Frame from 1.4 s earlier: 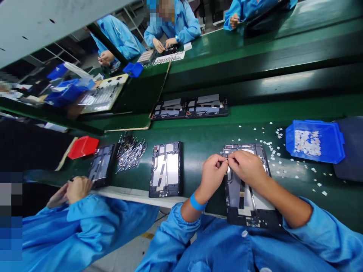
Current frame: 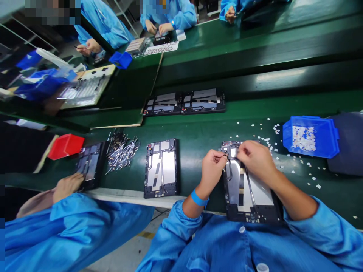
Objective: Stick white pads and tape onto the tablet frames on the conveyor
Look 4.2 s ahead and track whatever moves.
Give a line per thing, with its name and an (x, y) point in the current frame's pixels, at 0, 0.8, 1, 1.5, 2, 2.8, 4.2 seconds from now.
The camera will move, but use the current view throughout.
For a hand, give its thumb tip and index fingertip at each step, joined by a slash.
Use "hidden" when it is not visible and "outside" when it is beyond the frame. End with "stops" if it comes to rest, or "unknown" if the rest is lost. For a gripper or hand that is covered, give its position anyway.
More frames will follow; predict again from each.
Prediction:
left hand: (225, 157)/(223, 158) (218, 156)/(223, 150) (218, 156)/(224, 151) (219, 156)/(225, 150) (218, 153)/(225, 150) (216, 155)/(225, 150) (224, 156)/(219, 145)
right hand: (244, 152)/(243, 156) (230, 146)/(235, 152) (231, 147)/(235, 153) (230, 147)/(234, 152) (238, 156)/(228, 153) (241, 153)/(230, 149) outside

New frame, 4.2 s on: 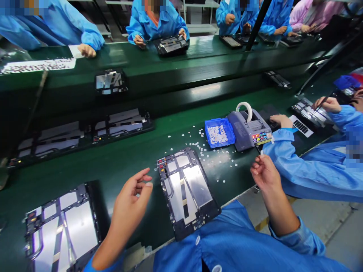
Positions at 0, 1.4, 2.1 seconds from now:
black tape strip: (259, 150) (165, 166) (163, 166)
left hand: (151, 182)/(148, 171) (160, 184)/(164, 181) (162, 168)/(164, 171)
right hand: (257, 155)/(260, 158) (179, 166)/(169, 166) (179, 165)/(169, 166)

